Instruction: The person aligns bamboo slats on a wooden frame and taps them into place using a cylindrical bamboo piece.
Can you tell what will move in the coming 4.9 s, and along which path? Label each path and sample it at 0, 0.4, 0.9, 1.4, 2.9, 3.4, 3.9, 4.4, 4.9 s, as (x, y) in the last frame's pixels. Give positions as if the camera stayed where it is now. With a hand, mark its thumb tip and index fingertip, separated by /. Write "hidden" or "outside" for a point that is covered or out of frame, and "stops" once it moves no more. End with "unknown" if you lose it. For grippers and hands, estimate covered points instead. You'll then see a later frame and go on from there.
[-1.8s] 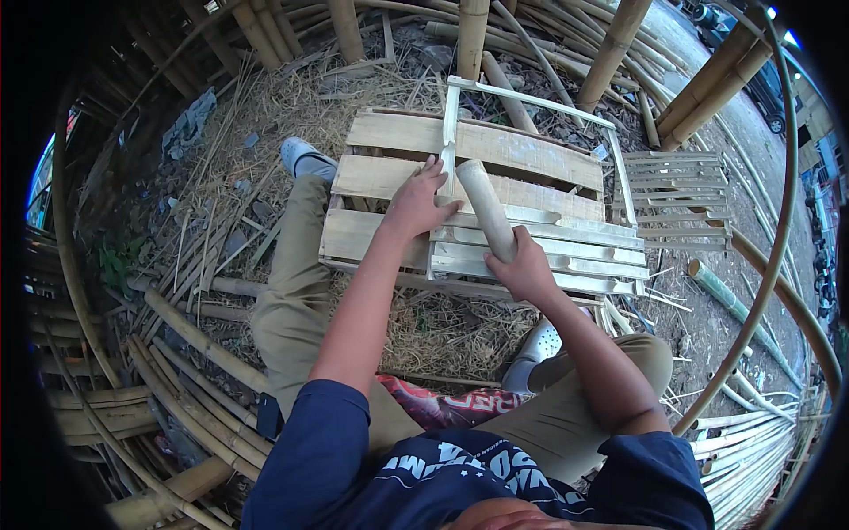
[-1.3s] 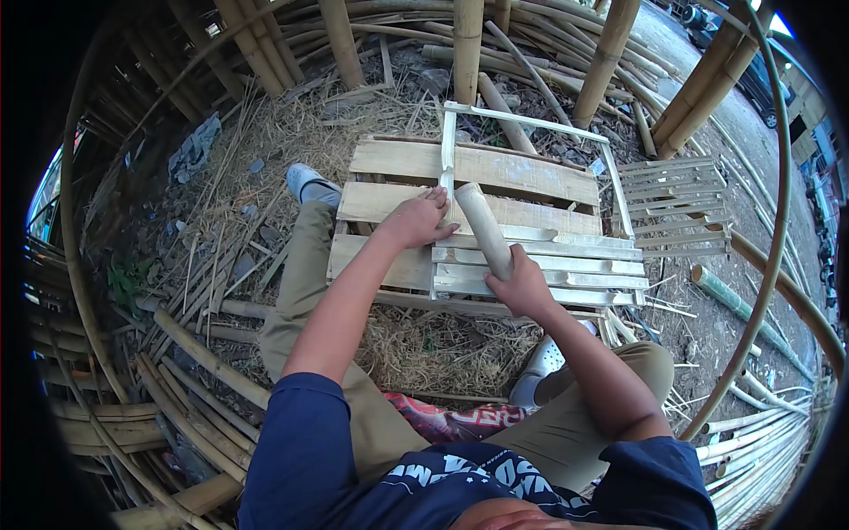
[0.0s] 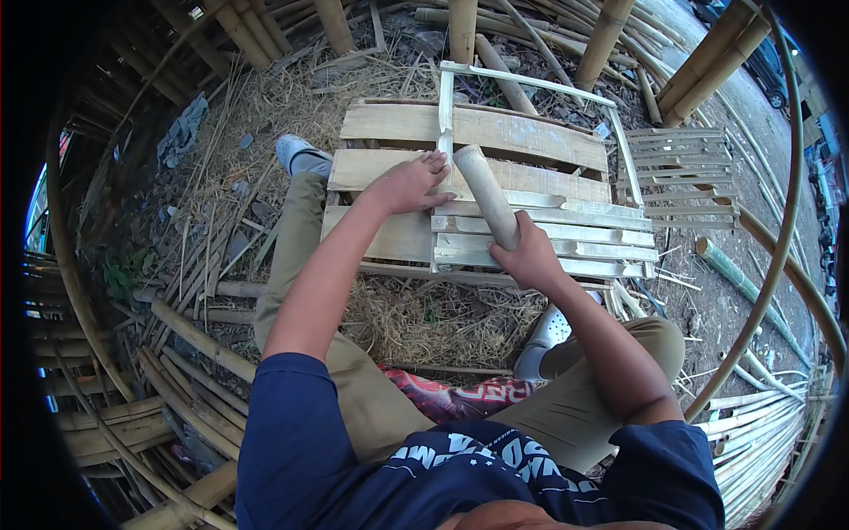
short thick bamboo cylinder: (488, 199) (488, 198) (487, 199) (488, 199) (486, 200) (478, 229) (478, 233) (494, 218) (481, 237)
left hand: (453, 201)/(446, 167) (449, 206)/(444, 171) (453, 194)/(442, 169) (462, 202)/(442, 165) (448, 220)/(439, 183) (448, 264)/(438, 231) (443, 280)/(442, 245) (444, 273)/(441, 246) (448, 292)/(445, 258)
right hand: (491, 247)/(513, 227) (490, 246)/(512, 228) (490, 246)/(512, 228) (489, 247)/(511, 227) (489, 249)/(510, 228) (495, 275)/(496, 214) (494, 274)/(497, 216) (500, 264)/(513, 205) (497, 280)/(497, 221)

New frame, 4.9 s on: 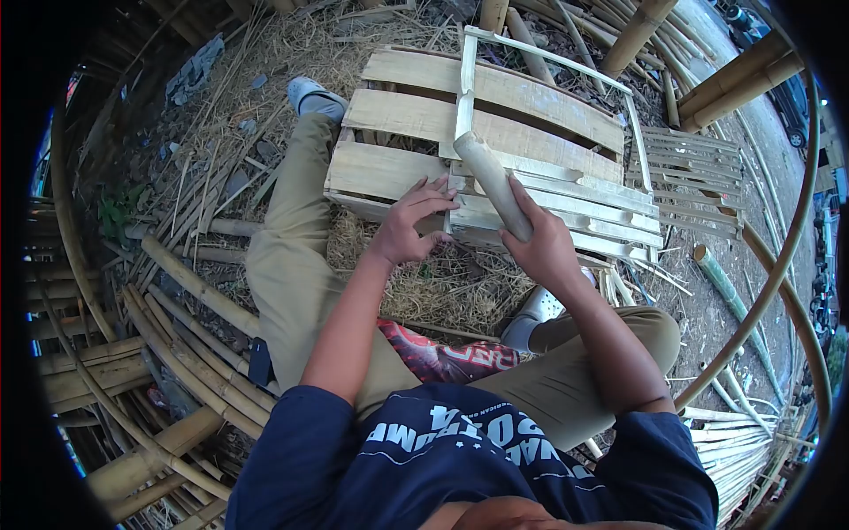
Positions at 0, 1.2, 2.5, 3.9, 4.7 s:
short thick bamboo cylinder: (495, 188) (501, 170) (518, 159) (516, 182) (510, 181)
left hand: (453, 240)/(455, 205) (444, 240)/(455, 210) (472, 165)/(452, 138) (465, 199)/(437, 122) (465, 203)/(436, 127)
right hand: (505, 234)/(513, 174) (528, 208)/(512, 159) (522, 205)/(541, 168) (548, 216)/(534, 171) (548, 215)/(531, 171)

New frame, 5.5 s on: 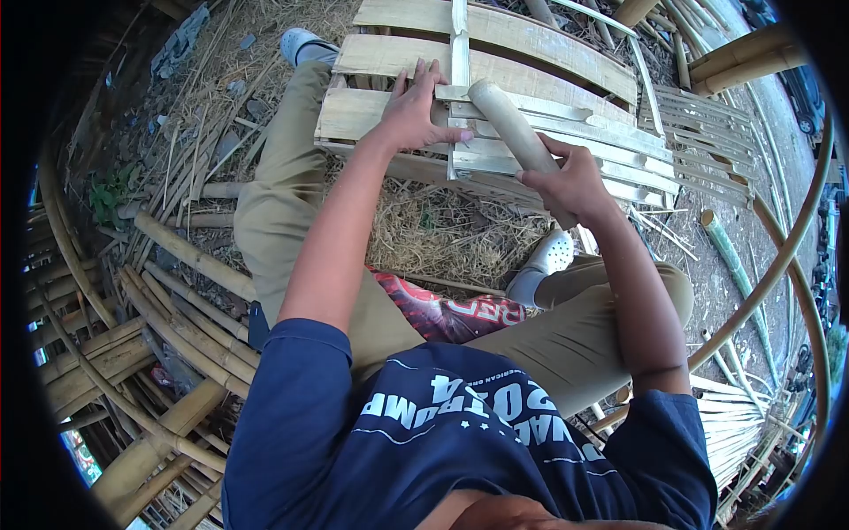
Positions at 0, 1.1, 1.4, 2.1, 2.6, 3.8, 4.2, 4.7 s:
short thick bamboo cylinder: (523, 146) (533, 165) (513, 166) (464, 142) (482, 146) (473, 160) (520, 149) (548, 145)
left hand: (471, 145)/(444, 80) (465, 141)/(445, 80) (462, 181)/(461, 147) (450, 191)/(455, 175) (454, 182)/(459, 169) (456, 179)/(459, 169) (447, 149)/(447, 143) (454, 89)/(440, 71)
right hand: (525, 181)/(533, 144) (522, 172)/(553, 143) (488, 159)/(523, 140) (438, 163)/(481, 125) (458, 160)/(491, 119) (447, 168)/(469, 132) (504, 193)/(541, 123) (550, 191)/(542, 119)

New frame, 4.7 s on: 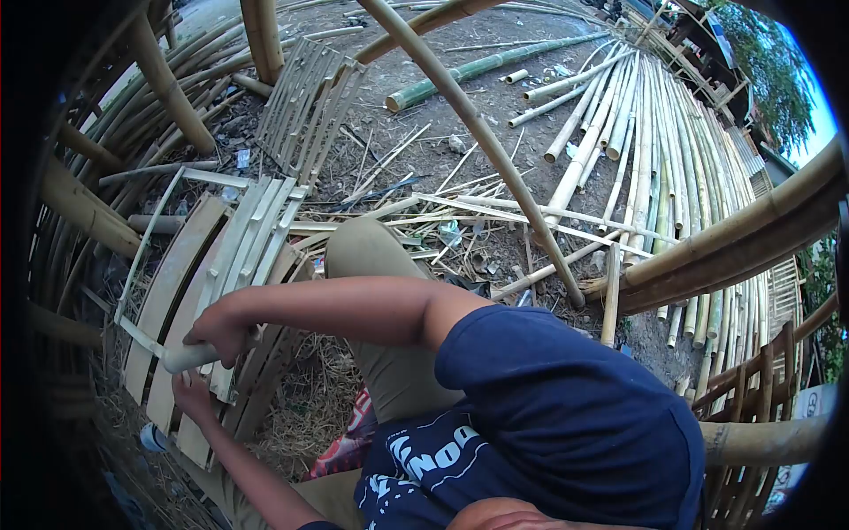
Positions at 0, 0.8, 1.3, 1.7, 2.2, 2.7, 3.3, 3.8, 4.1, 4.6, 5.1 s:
short thick bamboo cylinder: (206, 352) (198, 360) (144, 320) (176, 323) (189, 333) (182, 324) (166, 333) (148, 309) (171, 321) (160, 328) (166, 326)
loose flat bamboo slat: (223, 262) (223, 262) (211, 294) (208, 302) stops
left hand: (190, 367)/(178, 367) (192, 371)/(185, 361) (195, 388)/(172, 380) (227, 403)/(204, 391) (209, 400)/(210, 394) stops
right hand: (231, 365)/(193, 345) (223, 376)/(189, 341) (178, 323)/(159, 301) (166, 301)/(152, 310) (171, 312)/(161, 324) (163, 309)/(149, 312) (159, 303)/(146, 311) (161, 311)/(145, 308) (154, 319)/(141, 318) (158, 306)/(146, 312) (166, 301)/(155, 310)

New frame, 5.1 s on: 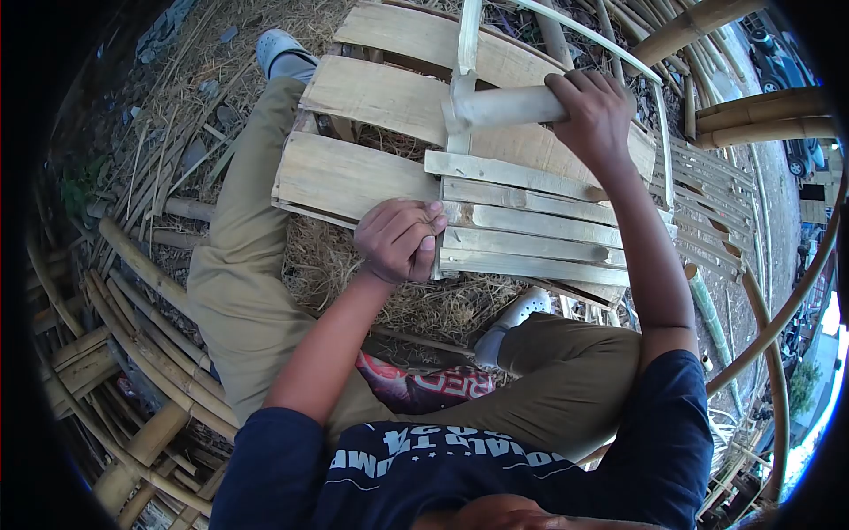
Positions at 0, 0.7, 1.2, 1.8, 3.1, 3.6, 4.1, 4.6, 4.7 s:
short thick bamboo cylinder: (515, 107) (536, 167) (534, 226) (525, 216) (517, 240) (511, 230) (509, 211) (572, 230) (575, 233)
loose flat bamboo slat: (552, 183) (552, 183) (552, 183) (552, 183) (566, 186) stops
left hand: (437, 228)/(433, 227) (436, 233)/(438, 226) (453, 213)/(424, 160) (455, 209)/(417, 154) (453, 212)/(426, 157) unknown
right hand: (556, 111)/(547, 93) (565, 208)/(580, 176) (538, 276)/(564, 251) (531, 266)/(562, 247) (504, 267)/(545, 258) (509, 261)/(513, 184) (477, 206)/(552, 140) (588, 183)/(542, 196) (588, 190)/(546, 199)

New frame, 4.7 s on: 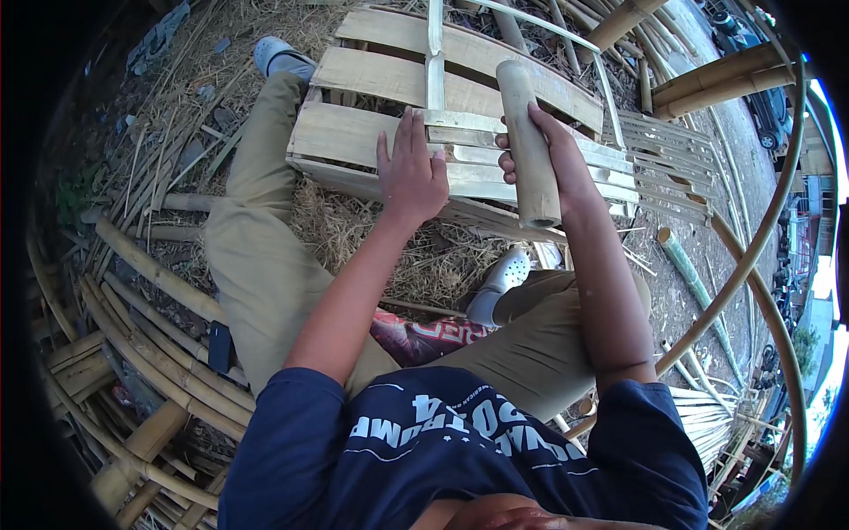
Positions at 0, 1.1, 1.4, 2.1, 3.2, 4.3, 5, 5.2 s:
short thick bamboo cylinder: (529, 142) (503, 165) (512, 158) (530, 162) (553, 119) (535, 137) (492, 181) (492, 186)
left hand: (436, 153)/(415, 112) (436, 172)/(419, 116) (447, 129)/(421, 104) (446, 124)/(415, 111) (442, 117)/(434, 88) (417, 118)/(417, 108) stops
right hand: (531, 106)/(505, 123) (505, 206)/(509, 155) (512, 203)/(525, 167) (524, 193)/(536, 166) (543, 141)/(556, 125) (524, 153)/(529, 147) (481, 202)/(486, 191) (482, 207)/(493, 195)

